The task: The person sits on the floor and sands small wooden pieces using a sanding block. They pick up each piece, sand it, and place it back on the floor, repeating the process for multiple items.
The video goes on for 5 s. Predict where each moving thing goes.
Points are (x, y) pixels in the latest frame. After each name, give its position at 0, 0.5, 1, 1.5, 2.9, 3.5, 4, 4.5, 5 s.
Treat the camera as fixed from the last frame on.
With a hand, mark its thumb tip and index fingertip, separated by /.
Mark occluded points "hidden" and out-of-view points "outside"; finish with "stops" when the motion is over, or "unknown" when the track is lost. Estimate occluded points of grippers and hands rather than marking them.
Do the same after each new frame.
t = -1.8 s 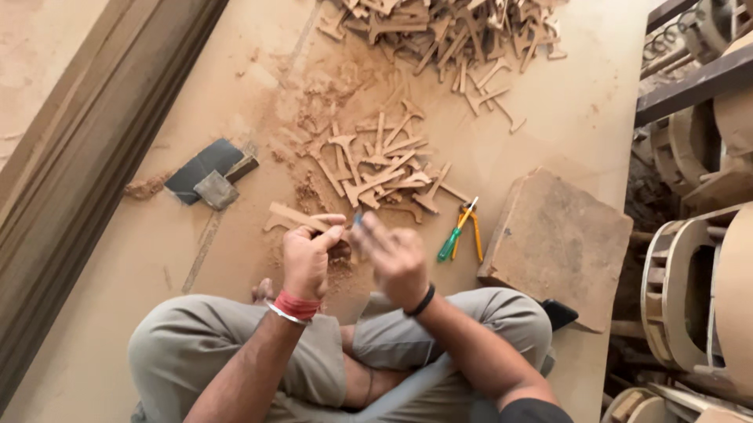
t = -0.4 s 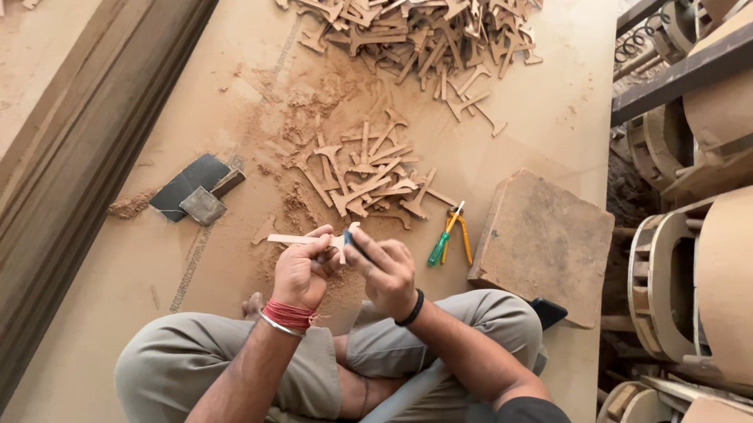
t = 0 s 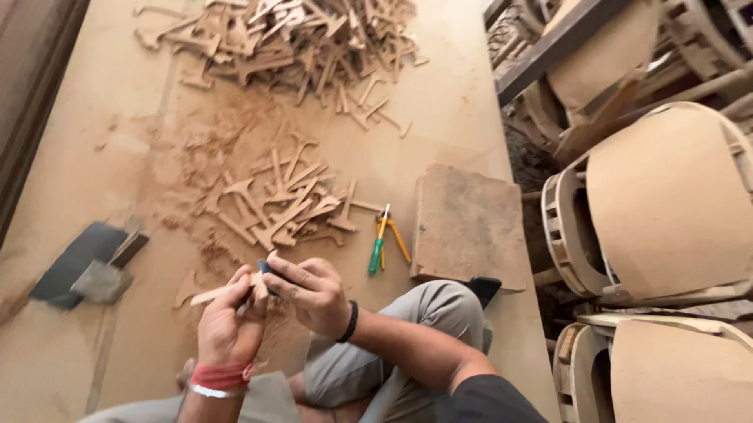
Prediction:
blue sanding block: (265, 269) (252, 298) (253, 298) (272, 256) (275, 267) (264, 273) (278, 241) (278, 251) (271, 285)
T-shaped wooden piece: (231, 289) (208, 290) (212, 288) (232, 277) (227, 278) (214, 285) (228, 283) (226, 279) (232, 276)
left hand: (241, 280)/(246, 269) (232, 276)/(233, 268) (230, 276)/(232, 265) (251, 271)/(257, 264) (258, 274)/(261, 265) (248, 277)/(249, 269) (254, 280)/(254, 273) (249, 273)/(252, 267) (250, 272)/(252, 265)
right hand: (287, 291)/(270, 279) (271, 317)/(253, 308) (274, 312)/(256, 304) (289, 279)/(273, 265) (300, 278)/(276, 267) (287, 289)/(265, 274) (296, 267)/(278, 249) (299, 275)/(275, 256) (291, 285)/(275, 279)

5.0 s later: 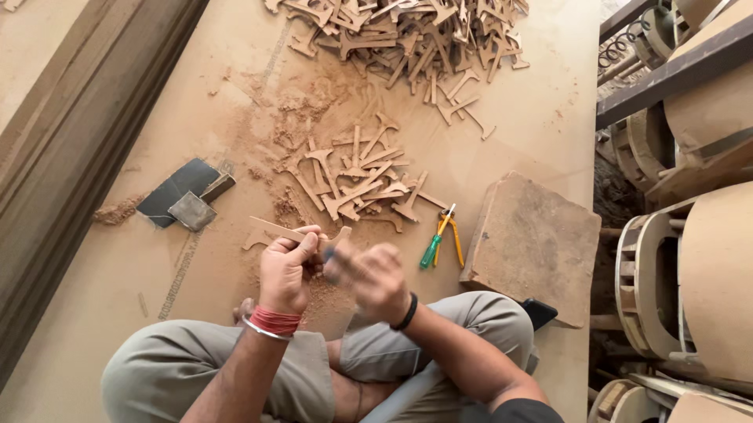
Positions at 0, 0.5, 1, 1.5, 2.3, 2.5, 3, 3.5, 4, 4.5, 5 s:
blue sanding block: (329, 253) (330, 242) (322, 256) (372, 201) (402, 197) (425, 190) (406, 194) (382, 195) (351, 213) (351, 208) (335, 223)
T-shaped wooden piece: (355, 194) (355, 194) (355, 194) (355, 194) (355, 194) (355, 194) (351, 197) (322, 212) (326, 236) (335, 229) (345, 224)
left hand: (311, 236)/(313, 230) (312, 237)/(315, 232) (311, 234)/(314, 225) (313, 231)/(316, 225) (166, 88)/(148, 83) (302, 175)/(297, 169) (333, 203)/(336, 186) (313, 224)/(313, 205) (317, 247)/(298, 216) (327, 243)/(332, 238) (323, 248)/(330, 241)
right hand: (347, 258)/(335, 248) (347, 271)/(333, 249) (343, 263)/(325, 248) (385, 222)/(372, 200) (408, 206)/(401, 183) (431, 200)/(426, 178) (413, 208)/(407, 184) (386, 205)/(382, 183) (361, 234)/(354, 203) (359, 240)/(346, 212) (356, 247)/(339, 223)

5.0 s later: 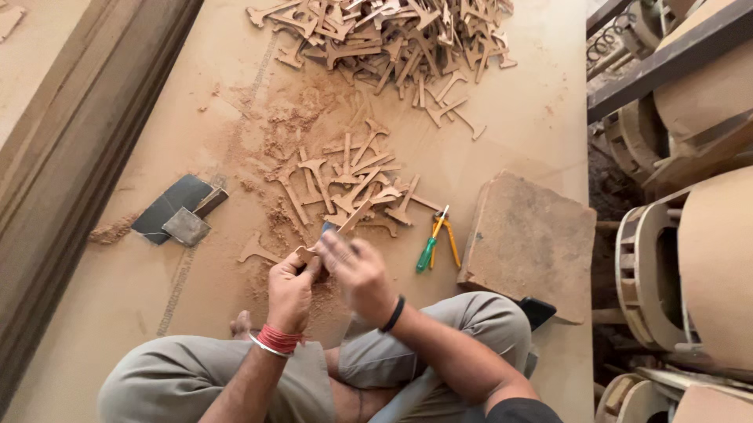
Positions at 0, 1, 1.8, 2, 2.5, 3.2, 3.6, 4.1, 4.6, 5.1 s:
blue sanding block: (328, 231) (335, 218) (345, 210) (352, 208) (332, 229) (333, 233) (325, 232) (373, 185) (334, 229) (344, 215)
left hand: (319, 257)/(326, 249) (306, 250)/(312, 252) (319, 257)/(323, 258) (312, 258)/(305, 226) (320, 252)/(319, 246) (323, 258)/(324, 255) (309, 253)/(320, 255) (304, 252)/(311, 258) stops
right hand: (350, 254)/(331, 231) (350, 245)/(336, 223) (362, 231)/(347, 215) (361, 233)/(348, 217) (352, 256)/(333, 232) (351, 250)/(335, 229) (347, 251)/(333, 230) (374, 231)/(365, 206) (360, 247)/(339, 231) (358, 245)/(343, 232)

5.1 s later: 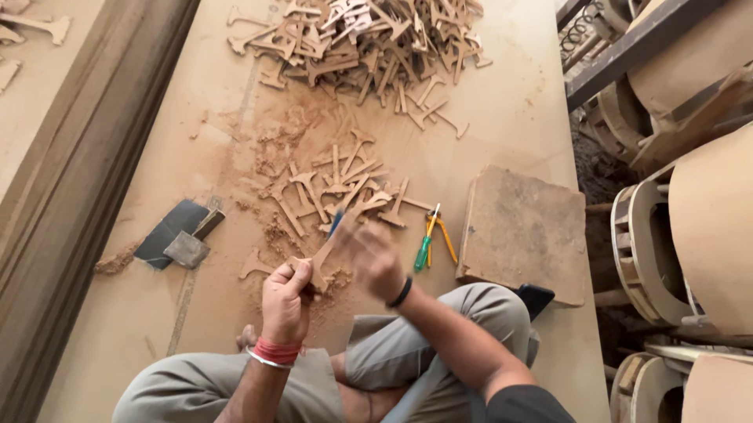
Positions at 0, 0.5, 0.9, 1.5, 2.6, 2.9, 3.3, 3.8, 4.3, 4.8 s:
blue sanding block: (337, 222) (363, 193) (331, 226) (317, 243) (320, 247) (330, 228) (329, 234) (309, 258) (301, 269) (320, 239)
T-shaped wooden piece: (331, 243) (341, 239) (341, 252) (272, 253) (281, 249) (292, 259) (298, 259) (277, 250) (274, 258) (288, 258)
left hand: (303, 265)/(312, 270) (321, 267)/(326, 262) (337, 277)/(334, 258) (293, 246)/(298, 243) (302, 249)/(308, 243) (305, 252)/(313, 246) (304, 253)/(316, 248) (295, 257)/(301, 251) (288, 255)/(295, 246) (291, 256)/(293, 251)
right hand: (354, 250)/(337, 238) (372, 232)/(357, 208) (351, 250)/(333, 231) (332, 277)/(315, 257) (341, 269)/(319, 256) (350, 266)/(329, 252) (349, 269)/(327, 259) (338, 283)/(315, 263) (322, 288)/(301, 270) (332, 278)/(315, 254)

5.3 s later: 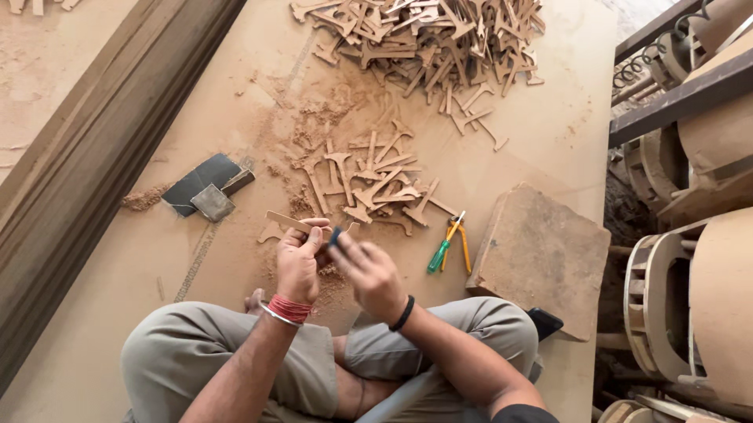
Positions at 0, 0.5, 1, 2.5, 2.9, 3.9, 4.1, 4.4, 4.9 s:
blue sanding block: (334, 239) (348, 220) (335, 245) (332, 254) (321, 249) (334, 212) (306, 254) (333, 233) (333, 229)
T-shaped wooden piece: (301, 227) (301, 228) (309, 228) (318, 239) (307, 242) (287, 239) (275, 237) (279, 240) (275, 245)
left hand: (314, 227)/(321, 222) (312, 225)/(317, 223) (313, 224)/(319, 224) (318, 232)/(325, 227) (312, 233)/(323, 231) (291, 227)/(299, 223) (289, 232)/(293, 227) (294, 241)/(298, 237) (294, 247)/(296, 244)
right hand: (354, 258)/(337, 236) (364, 258)/(346, 235) (355, 262)/(335, 246) (362, 260)/(342, 250) (350, 269)/(330, 255) (343, 245)/(329, 227) (331, 275)/(311, 258) (348, 263)/(332, 239) (351, 260)/(339, 234)

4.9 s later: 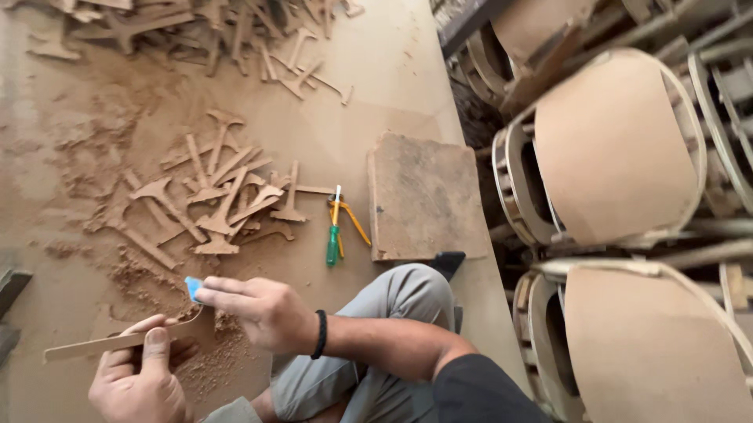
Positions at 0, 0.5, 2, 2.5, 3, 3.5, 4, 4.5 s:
blue sanding block: (194, 289) (141, 351) (189, 331) (222, 248) (210, 269) (199, 275) (205, 294) (222, 254)
T-shaped wooden piece: (127, 341) (109, 337) (155, 309) (152, 310) (153, 304) (136, 317) (135, 309) (209, 289)
left hand: (156, 328)/(157, 322) (127, 320)/(126, 317) (167, 294)/(180, 287) (186, 302)/(187, 293) (185, 297)/(184, 289) (161, 300)/(169, 284) (173, 296)/(186, 284) (204, 306)/(196, 287)
right hand: (238, 309)/(204, 294) (176, 366)/(141, 359) (233, 321)/(194, 322) (252, 276)/(221, 257) (253, 276)/(217, 258) (234, 300)/(203, 287) (245, 290)/(209, 282) (260, 273)/(227, 267)

